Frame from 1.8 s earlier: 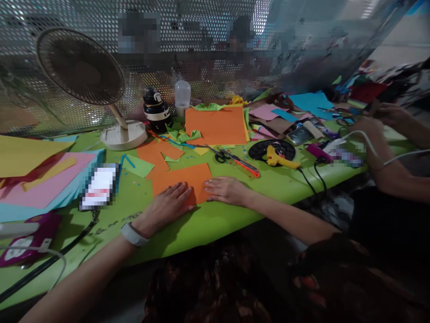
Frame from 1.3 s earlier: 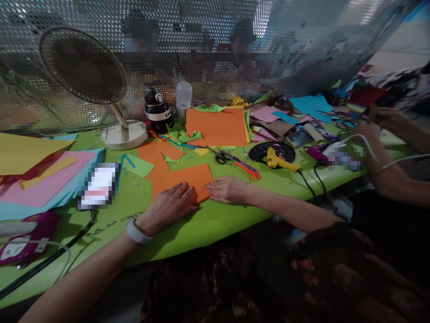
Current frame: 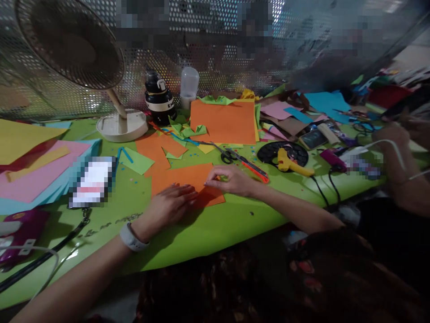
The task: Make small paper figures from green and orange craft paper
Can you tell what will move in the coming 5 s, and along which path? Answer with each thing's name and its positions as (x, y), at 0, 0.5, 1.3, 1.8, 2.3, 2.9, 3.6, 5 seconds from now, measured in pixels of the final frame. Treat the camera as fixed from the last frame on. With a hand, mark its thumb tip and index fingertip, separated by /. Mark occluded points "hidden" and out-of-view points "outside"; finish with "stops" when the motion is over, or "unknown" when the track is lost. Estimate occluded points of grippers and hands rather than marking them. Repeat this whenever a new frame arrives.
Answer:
left hand: (192, 203)/(198, 194) (190, 194)/(183, 203) (189, 189)/(180, 198) (186, 190)/(179, 198) (189, 194)/(193, 180) (196, 207)/(199, 176) (196, 209)/(199, 176) (205, 226)/(210, 186)
right hand: (207, 185)/(209, 186) (211, 186)/(216, 188) (204, 214)/(195, 189) (204, 212)/(195, 189) (204, 212)/(196, 189) (206, 209)/(196, 189) (208, 209)/(197, 189) (216, 212)/(210, 181)

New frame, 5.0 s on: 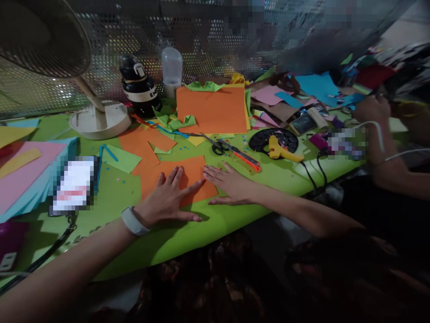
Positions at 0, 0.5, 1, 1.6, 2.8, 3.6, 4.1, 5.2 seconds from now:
folded orange paper sheet: (180, 180) (180, 181) (180, 182) (177, 182) (173, 152) (191, 165) (191, 163) (172, 127)
left hand: (199, 220)/(202, 180) (181, 232)/(188, 192) (155, 250)/(169, 207) (153, 253)/(168, 209) (152, 204)/(148, 190) (173, 165)/(172, 167) (172, 166)/(170, 166) (145, 153)/(135, 152)
right hand: (210, 205)/(202, 175) (211, 203)/(202, 174) (218, 196)/(210, 169) (195, 218)/(189, 188) (203, 149)/(209, 152) (203, 156)/(198, 153) (201, 161)/(197, 157) (205, 167)/(199, 141)

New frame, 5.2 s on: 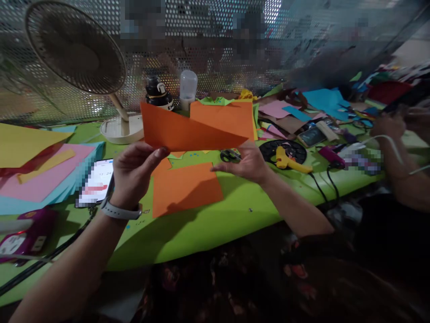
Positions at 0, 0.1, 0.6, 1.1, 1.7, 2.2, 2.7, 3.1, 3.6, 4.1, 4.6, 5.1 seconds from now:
folded orange paper sheet: (188, 133) (193, 157) (196, 185) (193, 179) (196, 179) (197, 177) (192, 178) (192, 178) (191, 177) (191, 179) (191, 179) (186, 183)
left hand: (164, 154)/(156, 152) (172, 166)/(169, 160) (178, 199)/(186, 195) (186, 189)/(181, 194) (189, 185)/(180, 188) (190, 186)/(195, 176) (205, 218)/(213, 190) (205, 219)/(213, 190) unknown
right hand: (214, 169)/(210, 146) (215, 166)/(210, 161) (218, 193)/(211, 191) (209, 183)/(218, 187) (208, 179)/(216, 179) (209, 180)/(215, 177) (211, 176)/(218, 177) (213, 175)/(218, 175) (213, 175)/(216, 169) (210, 185)/(208, 167) (218, 183)/(213, 167) (194, 196)/(205, 195)

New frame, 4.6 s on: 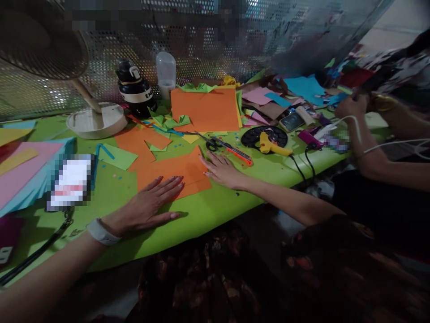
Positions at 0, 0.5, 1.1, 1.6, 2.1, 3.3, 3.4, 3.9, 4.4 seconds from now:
folded orange paper sheet: (176, 170) (170, 175) (176, 175) (184, 173) (184, 173) (165, 172) stops
orange and black utility knife: (239, 155) (239, 155) (239, 155) (239, 155) (239, 155) (239, 155) (230, 152) (229, 137) (202, 157)
left hand: (175, 217)/(185, 186) (171, 221)/(179, 188) (170, 220)/(178, 189) (188, 185)/(178, 185) (192, 188)/(176, 188) (177, 201)/(171, 178) unknown
right hand: (205, 173)/(199, 157) (180, 187)/(192, 185) (212, 179)/(221, 177) (194, 186)/(205, 182) (194, 186)/(206, 180) (210, 162)/(212, 146) (228, 157)/(230, 145) (240, 150)/(235, 141) (219, 160)/(211, 157)

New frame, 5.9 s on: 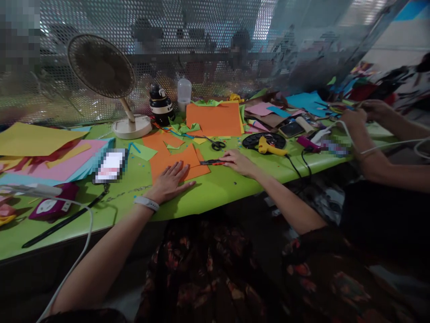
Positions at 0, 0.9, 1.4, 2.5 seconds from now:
orange and black utility knife: (215, 162) (205, 169) (197, 171) (188, 172)
left hand: (193, 184)/(189, 166) (194, 184)/(184, 164) (194, 183)/(185, 164) (171, 170)/(182, 164)
right hand: (224, 164)/(217, 161) (221, 168)/(214, 165) (215, 170)/(208, 168) (211, 173)/(204, 171)

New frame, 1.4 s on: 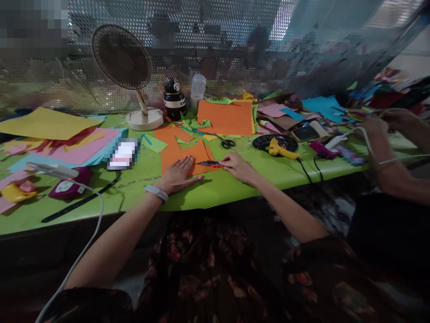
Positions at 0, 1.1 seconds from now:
left hand: (202, 178)/(194, 158) (180, 163)/(190, 158)

